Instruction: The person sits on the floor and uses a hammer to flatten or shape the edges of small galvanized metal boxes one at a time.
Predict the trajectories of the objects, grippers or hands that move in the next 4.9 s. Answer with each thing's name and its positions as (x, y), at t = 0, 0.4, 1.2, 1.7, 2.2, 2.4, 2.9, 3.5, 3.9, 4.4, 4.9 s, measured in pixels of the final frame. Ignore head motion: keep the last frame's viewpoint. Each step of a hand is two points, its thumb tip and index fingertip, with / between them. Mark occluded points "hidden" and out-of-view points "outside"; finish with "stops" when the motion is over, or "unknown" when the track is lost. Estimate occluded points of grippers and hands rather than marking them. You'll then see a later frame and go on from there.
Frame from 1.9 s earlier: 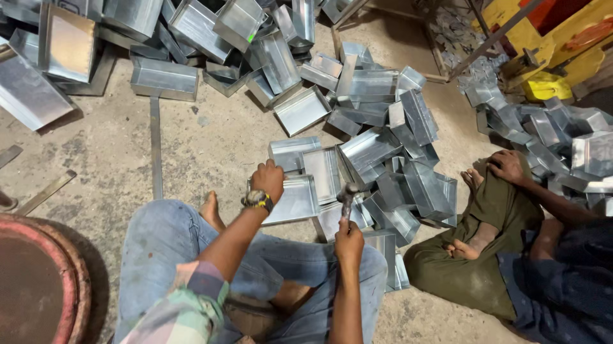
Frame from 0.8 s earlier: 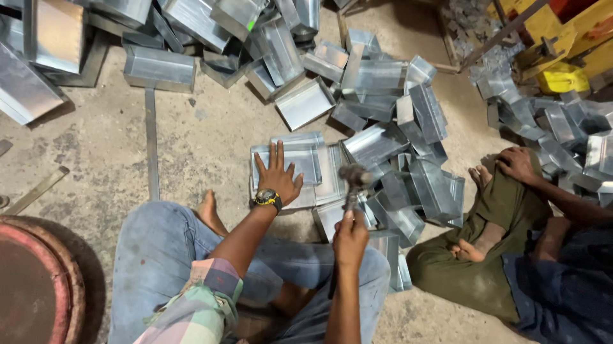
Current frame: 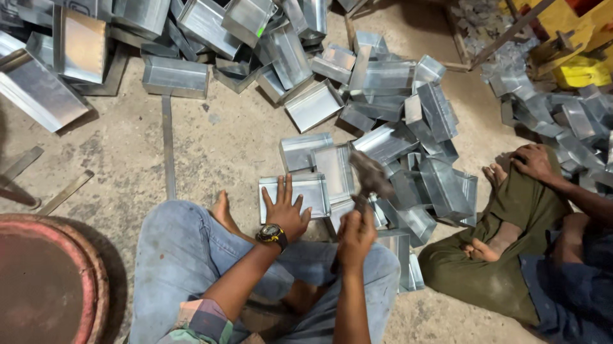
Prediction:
ball-peen hammer: (363, 199) (350, 201) (349, 185) (355, 197) (344, 207) (383, 201) (356, 191) (359, 211) (420, 230) (336, 181) (318, 202)
galvanized metal box: (293, 198) (291, 196) (295, 182) (295, 180) (308, 187) (319, 186) (318, 181) (300, 192) (314, 183) stops
left hand: (308, 209)/(299, 194) (291, 178)/(291, 169) (298, 179)/(301, 171) (297, 177)/(301, 170) (299, 194)/(296, 174) (300, 199)/(291, 179) (295, 185)/(297, 174) (297, 186)/(302, 170) (276, 191)/(272, 174) (285, 197)/(276, 176) (283, 196)/(274, 175)
right hand: (352, 211)/(348, 204) (350, 213)/(344, 213) (360, 191)/(349, 201) (351, 207)/(342, 210) (346, 217)/(339, 223) (371, 223)/(364, 210) (352, 211)/(349, 215) (352, 215)/(345, 213) (392, 235)/(379, 215) (327, 201)/(335, 196) (313, 216)/(318, 215)

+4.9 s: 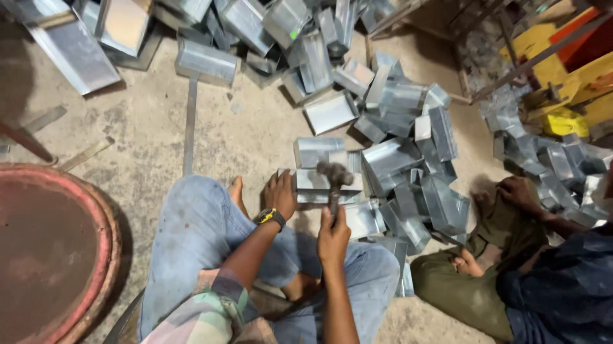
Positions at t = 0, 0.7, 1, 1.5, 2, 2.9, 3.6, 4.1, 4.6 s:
ball-peen hammer: (333, 198) (362, 196) (399, 216) (401, 206) (370, 213) (450, 205) (338, 193) (381, 207) (354, 209)
galvanized metal box: (328, 183) (313, 180) (326, 180) (305, 183) (303, 181) (334, 187) (331, 186) (311, 183) (312, 184)
left hand: (295, 190)/(289, 169) (302, 177)/(311, 158) (297, 174)/(300, 162) (304, 180)/(309, 173) (303, 185)/(306, 175) (313, 198)/(307, 177) (307, 194)/(306, 178) (313, 182)/(316, 174) (314, 184)/(317, 171)
right hand: (328, 209)/(331, 210) (364, 209)/(372, 198) (396, 229)/(397, 218) (387, 212)/(387, 208) (359, 226)/(370, 212) (429, 227)/(433, 213) (336, 208)/(344, 190) (374, 222)/(380, 212) (350, 221)/(352, 213)

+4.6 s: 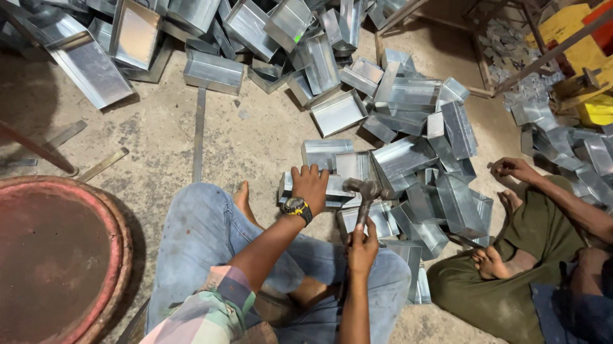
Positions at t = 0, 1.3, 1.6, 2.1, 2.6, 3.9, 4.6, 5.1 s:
ball-peen hammer: (363, 212) (318, 200) (317, 197) (317, 188) (316, 194) (380, 218) stops
galvanized metal box: (319, 187) (330, 183) (330, 182) (331, 183) (330, 181) outside hidden hidden
left hand: (321, 188)/(324, 174) (294, 193)/(292, 180) (297, 195)/(291, 179) (296, 194)/(290, 179) (297, 189)/(291, 174) (314, 16)/(291, 8) (293, 170)/(285, 170) (286, 167)/(279, 166)
right hand: (358, 225)/(362, 217) (317, 219)/(327, 199) (316, 217)/(325, 197) (318, 212)/(325, 186) (317, 216)/(321, 191) (369, 231)/(386, 221) stops

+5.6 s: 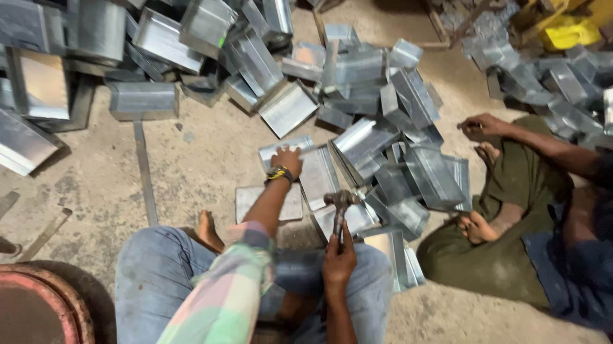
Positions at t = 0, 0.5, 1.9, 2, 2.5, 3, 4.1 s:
ball-peen hammer: (338, 221) (342, 223) (332, 219) (342, 217) (328, 218) (332, 218) (312, 210)
galvanized metal box: (320, 176) (309, 168) (275, 183) (275, 182) (275, 197) (265, 190) (264, 212)
left hand: (303, 161)/(300, 150) (291, 159)/(290, 159) (279, 184)/(270, 155) (279, 185)/(270, 156) (275, 183)/(267, 175) (286, 196)/(261, 164) (285, 224)/(269, 184)
right hand: (334, 236)/(346, 222) (334, 238)/(347, 223) (330, 236)/(340, 217) (338, 242)/(349, 222) (325, 235)/(334, 217) (330, 238)/(340, 220) (310, 225)/(315, 207)

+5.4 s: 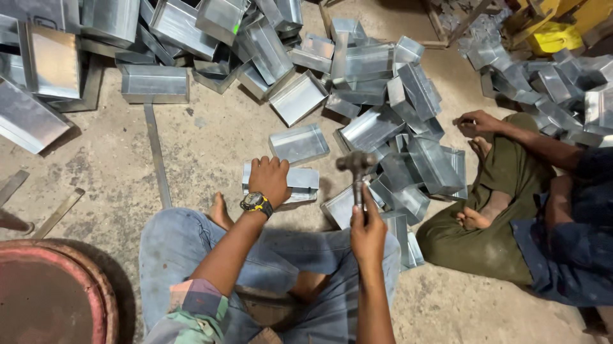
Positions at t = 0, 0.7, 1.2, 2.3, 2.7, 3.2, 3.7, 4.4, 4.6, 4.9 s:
ball-peen hammer: (358, 188) (339, 195) (352, 205) (338, 182) (361, 202) (380, 191) (394, 187) (374, 186) (400, 217) (321, 193)
galvanized metal box: (281, 181) (283, 179) (295, 184) (281, 179) (301, 171) (284, 188) (318, 175) (318, 178) (318, 181) (313, 178)
left hand: (285, 182)/(284, 167) (290, 186)/(285, 168) (263, 197)/(254, 179) (273, 172)/(273, 166) (268, 183)/(266, 168) (278, 184)/(278, 176) (287, 196)/(282, 179) (291, 197)/(285, 185) (291, 200)/(285, 186) (283, 192)/(281, 178)
right hand: (357, 209)/(367, 185) (337, 213)/(346, 192) (339, 217)/(361, 199) (336, 203)/(342, 175) (356, 220)/(368, 195) (373, 203)/(377, 197) (384, 212)/(407, 183) (369, 216)/(390, 187) (383, 226)/(381, 211) (333, 217)/(333, 190)

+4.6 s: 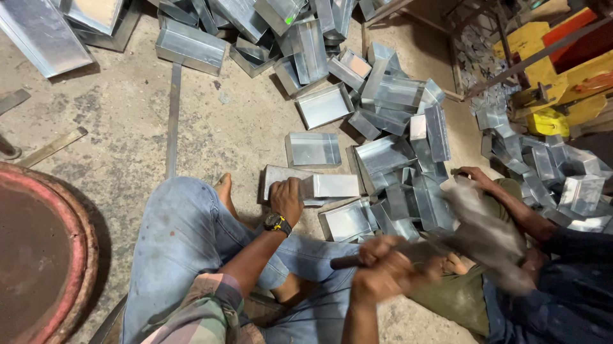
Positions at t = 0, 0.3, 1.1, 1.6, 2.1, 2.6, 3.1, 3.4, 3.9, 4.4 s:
ball-peen hammer: (426, 248) (348, 204) (370, 218) (426, 229) (355, 198) (341, 200) (393, 220) (344, 211) (372, 219) (323, 186)
galvanized metal box: (329, 188) (326, 185) (298, 181) (333, 184) (334, 188) (337, 186) (301, 187) (299, 186) (303, 184) (326, 190)
left hand: (300, 199)/(298, 185) (296, 190)/(299, 176) (298, 181)/(304, 170) (302, 196)/(303, 177) (305, 196)/(305, 183) (306, 197)/(305, 184) (306, 181)/(307, 173) (302, 182)/(306, 172) (267, 187)/(255, 165) (287, 184)/(284, 172)
right hand: (408, 253)/(408, 238) (353, 230)/(360, 205) (360, 238)/(377, 222) (411, 245)/(442, 229) (360, 224)/(366, 197) (348, 224)/(355, 196) (384, 235)/(402, 215) (338, 226)/(350, 208) (360, 237)/(380, 218) (326, 205)/(338, 177)

